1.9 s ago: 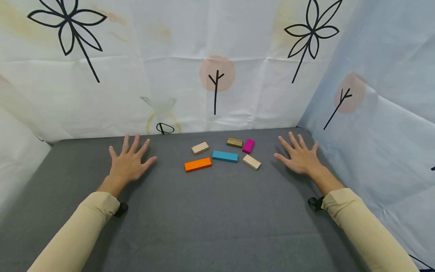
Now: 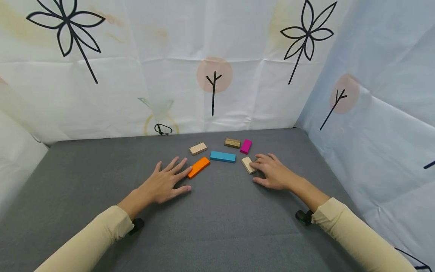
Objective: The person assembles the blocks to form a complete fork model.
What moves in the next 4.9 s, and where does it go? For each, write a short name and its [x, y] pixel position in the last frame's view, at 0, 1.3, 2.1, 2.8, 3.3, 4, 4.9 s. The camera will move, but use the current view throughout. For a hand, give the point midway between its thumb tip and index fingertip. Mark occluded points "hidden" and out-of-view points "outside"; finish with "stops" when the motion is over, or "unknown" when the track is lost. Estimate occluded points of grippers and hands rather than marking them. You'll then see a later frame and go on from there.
long orange block: [198, 167] [202, 170] [208, 172] [214, 174] [218, 176] [220, 178] [221, 181]
pale wooden block: [249, 165] [247, 169] [238, 183] [228, 195] [226, 199] [224, 202] [223, 205]
left hand: [189, 178] [199, 172] [206, 176] [212, 178] [217, 179] [219, 183] [219, 186]
right hand: [251, 173] [247, 171] [238, 184] [228, 197] [225, 202] [224, 207] [223, 210]

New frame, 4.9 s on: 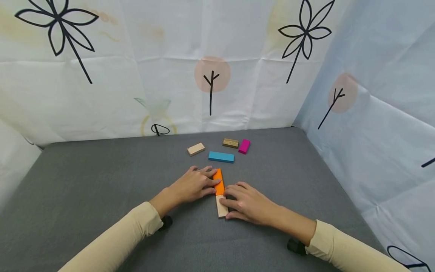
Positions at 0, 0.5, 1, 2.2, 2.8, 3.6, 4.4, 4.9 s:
long blue block: [221, 157] [221, 157] [221, 157] [216, 163] stops
left hand: [217, 187] [218, 188] [222, 198] stops
right hand: [222, 212] [223, 207] [231, 172] [223, 173] stops

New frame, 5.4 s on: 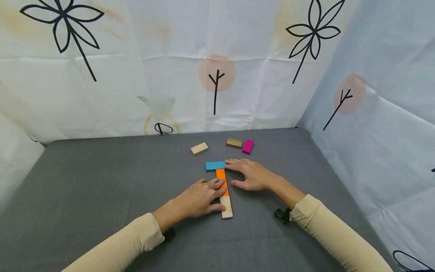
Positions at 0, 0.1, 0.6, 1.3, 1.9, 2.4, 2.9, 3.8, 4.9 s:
magenta block: [248, 147] [248, 147] [248, 147] [249, 145] [247, 151] [241, 155] [236, 155] [233, 155] [232, 154]
right hand: [227, 175] [228, 174] [229, 174] [241, 157] [247, 159] [243, 164] [237, 164] [235, 163] [234, 161]

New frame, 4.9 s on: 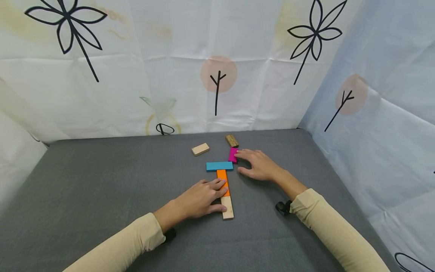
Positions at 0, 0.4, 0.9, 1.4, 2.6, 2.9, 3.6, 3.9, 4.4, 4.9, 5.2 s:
dark brown wooden block: [232, 141] [231, 140] [229, 140] [224, 140] [219, 152] [219, 154] [219, 155] [219, 155] [219, 155] hidden hidden
right hand: [235, 161] [233, 150] [228, 149] [220, 152] [219, 166] [220, 169] [220, 168] [219, 164] [219, 163] [207, 157] [200, 157]

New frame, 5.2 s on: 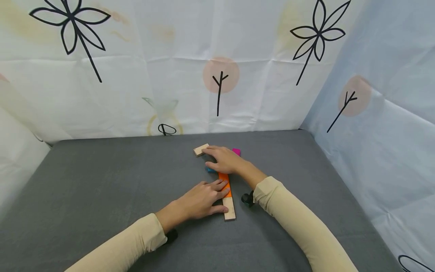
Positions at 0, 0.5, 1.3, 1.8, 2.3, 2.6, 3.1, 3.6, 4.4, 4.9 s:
right hand: [202, 158] [198, 160] [197, 161] [204, 160] [203, 153] [201, 152] [202, 153] [204, 155] [206, 155] [224, 149]

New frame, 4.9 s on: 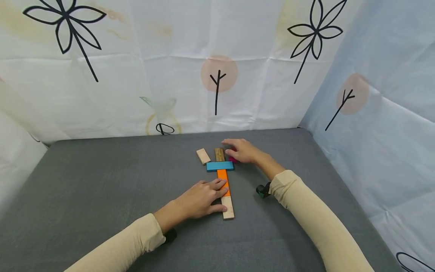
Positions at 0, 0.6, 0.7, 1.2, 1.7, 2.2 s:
right hand: [222, 148] [213, 158] [212, 159] [208, 162] [208, 162] unknown

